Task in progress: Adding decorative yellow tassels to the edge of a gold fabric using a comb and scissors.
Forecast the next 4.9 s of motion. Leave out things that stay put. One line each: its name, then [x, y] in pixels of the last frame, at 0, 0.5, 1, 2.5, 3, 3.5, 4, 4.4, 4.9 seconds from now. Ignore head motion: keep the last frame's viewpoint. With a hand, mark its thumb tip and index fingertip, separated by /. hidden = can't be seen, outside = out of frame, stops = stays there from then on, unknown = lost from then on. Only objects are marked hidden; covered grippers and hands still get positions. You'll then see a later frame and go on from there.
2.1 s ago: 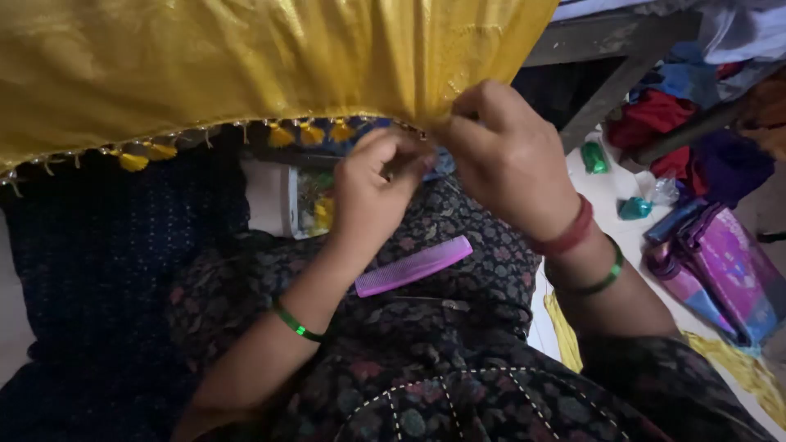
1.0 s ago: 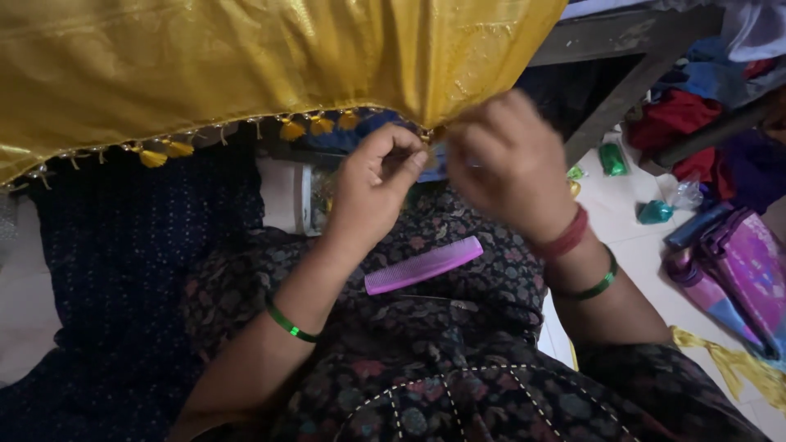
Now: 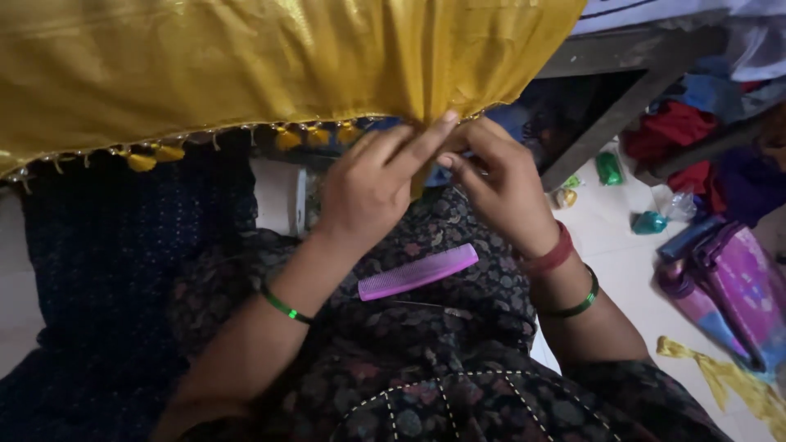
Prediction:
pale gold thread bundle: [420, 179] [426, 185] [423, 178] [406, 192] [392, 201] [400, 194] [403, 201] [403, 204] [403, 207]
left hand: [415, 152]/[448, 116] [416, 136]/[430, 110] [417, 138]/[429, 110] [405, 155]/[398, 155] [400, 155]/[394, 157] [415, 160]/[413, 154] [403, 155]/[398, 158] [405, 162]/[395, 153] [423, 173]/[415, 163]
right hand: [444, 159]/[449, 152] [474, 148]/[463, 134] [441, 174]/[454, 142] [450, 161]/[455, 163] [447, 158]/[454, 159] [448, 145]/[443, 134] [412, 155]/[413, 146] [416, 152]/[411, 136] [440, 162]/[443, 157]

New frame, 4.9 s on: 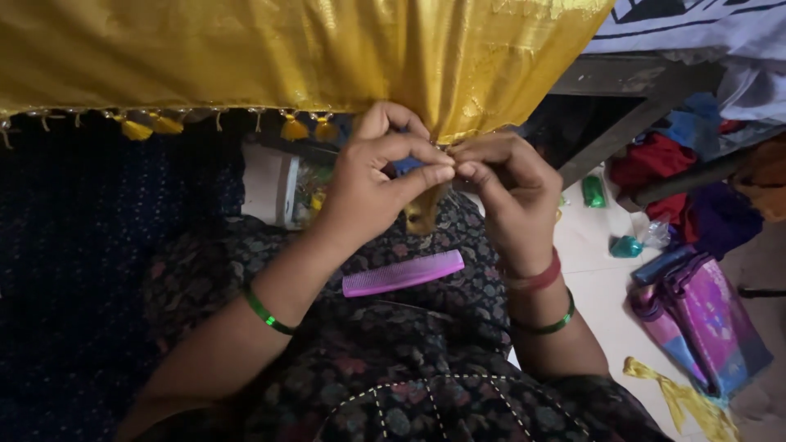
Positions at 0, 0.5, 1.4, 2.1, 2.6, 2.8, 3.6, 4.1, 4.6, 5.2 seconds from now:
black-handled scissors: [437, 314] [437, 314] [449, 320] [501, 242] [529, 225] [555, 209] [508, 162] [509, 216] [454, 313] [454, 313]
pale gold thread bundle: [424, 206] [424, 192] [432, 173] [401, 176] [411, 165] [415, 160] [428, 182] [399, 203] [361, 283] [351, 237]
left hand: [448, 174]/[441, 164] [410, 141]/[403, 145] [431, 124]/[424, 128] [405, 141]/[398, 149] [418, 126]/[412, 113] [434, 122]/[440, 120] [434, 152]/[442, 153] [396, 189]/[404, 193] [336, 329]/[348, 333] [256, 263]/[270, 257]
right hand: [465, 166]/[468, 160] [460, 157]/[470, 157] [490, 366]/[475, 332] [515, 300]/[523, 290] [548, 274]/[554, 261] [564, 272]/[581, 243] [564, 203]/[559, 173] [561, 254]/[548, 235] [453, 257]/[443, 251] [443, 189]/[434, 180]

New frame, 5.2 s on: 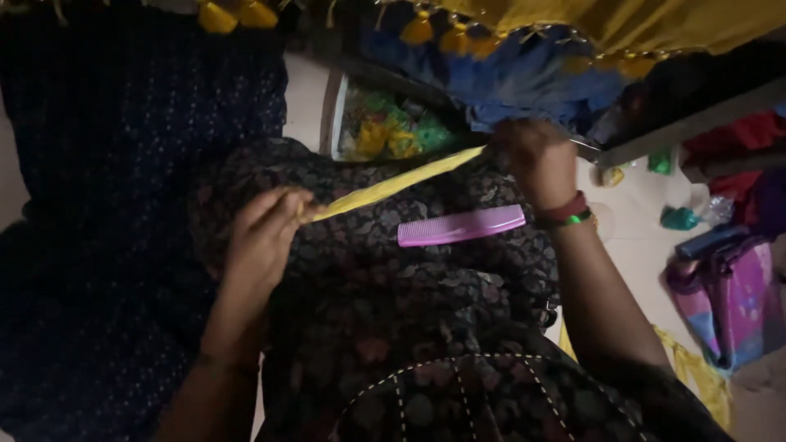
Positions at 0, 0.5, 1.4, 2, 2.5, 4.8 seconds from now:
pale gold thread bundle: [395, 184] [515, 165] [606, 196] [560, 182] [530, 153] [660, 190]
left hand: [291, 199]/[306, 195] [484, 186]/[485, 119] [559, 70]/[562, 53] [490, 32]/[500, 35] [508, 55]/[516, 25] [506, 95]/[526, 85]
right hand: [507, 143]/[499, 131] [476, 156]/[485, 141] [614, 150]/[618, 131] [559, 154]/[568, 134] [534, 115]/[538, 106] outside/[766, 403]

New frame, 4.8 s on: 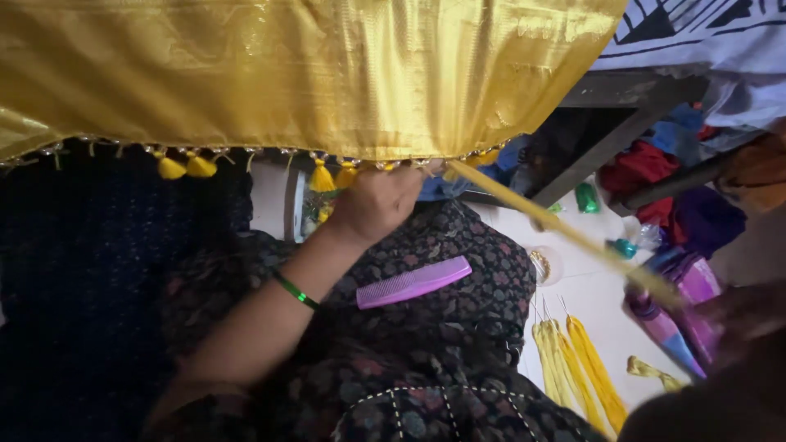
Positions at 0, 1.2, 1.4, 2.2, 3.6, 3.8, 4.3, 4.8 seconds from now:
pink comb: [414, 282] [414, 282] [414, 282] [414, 282] [414, 282] [414, 282] [395, 287] [464, 202]
pale gold thread bundle: [559, 227] [414, 188] [413, 221] [433, 195] [408, 186] [407, 221] [386, 202] [411, 171]
left hand: [422, 174]/[435, 164] [401, 186]/[400, 176] [405, 171]/[402, 172] [411, 167]/[420, 165] [393, 178]/[392, 168] [410, 160]/[410, 158] [421, 153]/[428, 157] [419, 146]/[427, 153]
right hand: [738, 386]/[705, 397] [425, 160]/[409, 177] [429, 175]/[413, 192] [450, 212]/[430, 228] [425, 158]/[412, 169] [422, 171]/[407, 182] [420, 260]/[414, 252] [455, 215]/[443, 201]

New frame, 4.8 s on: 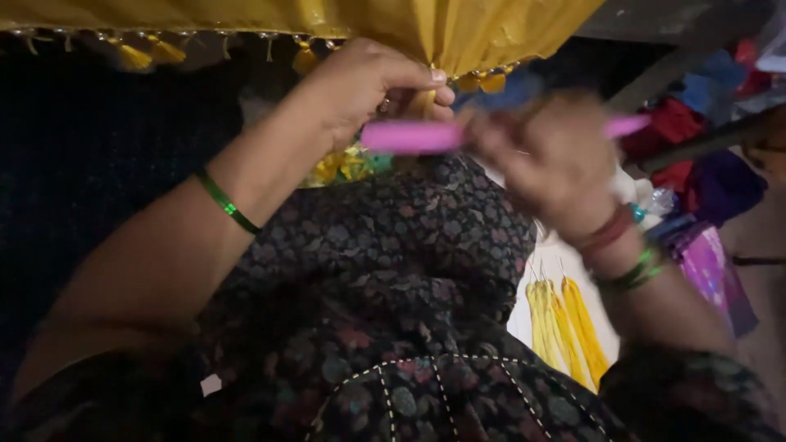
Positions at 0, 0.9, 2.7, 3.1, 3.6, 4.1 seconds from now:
pink comb: [491, 133] [483, 170] [394, 228] stops
pale gold thread bundle: [420, 108] [403, 129] hidden [433, 143] [427, 144] [423, 163]
left hand: [432, 77]/[440, 87] [430, 76]/[441, 86] [445, 93]/[444, 89] [433, 91]/[447, 104] [430, 98]/[446, 105] [434, 90]/[451, 106]
right hand: [468, 160]/[455, 143] [459, 195]/[445, 185] unknown

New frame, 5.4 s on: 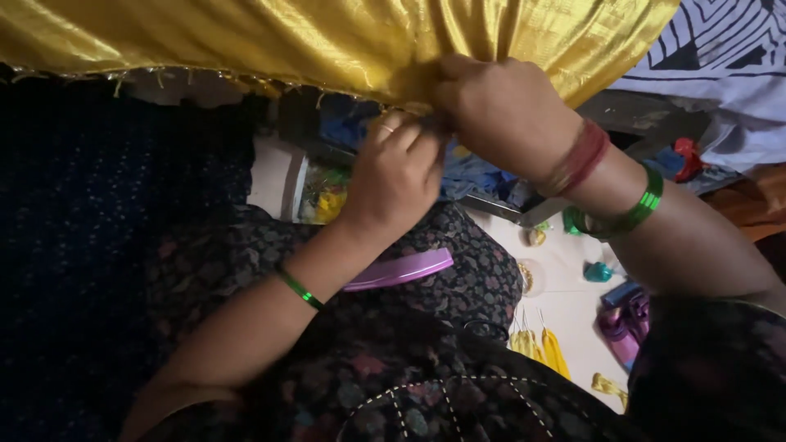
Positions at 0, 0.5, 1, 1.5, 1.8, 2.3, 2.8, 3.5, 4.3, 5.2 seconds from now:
pale gold thread bundle: hidden [423, 200] [425, 196] [427, 193] [429, 191] [432, 187] [440, 177] [433, 178] [432, 182] [426, 179]
left hand: [435, 148]/[438, 136] [441, 159]/[446, 156] [436, 154]/[441, 145] [439, 158]/[441, 150] [446, 161]/[443, 152] [454, 153]/[453, 147] [444, 136]/[437, 138] [435, 121]/[420, 133] [446, 152]/[436, 151] [436, 140]/[436, 129]
right hand: [440, 112]/[437, 99] [482, 166]/[477, 153] [440, 119]/[431, 111] [480, 160]/[475, 144] [472, 153]/[434, 135] [477, 144]/[482, 136] [473, 148]/[469, 152] [465, 153]/[461, 156] [461, 150]/[457, 153] [453, 153]/[449, 152]

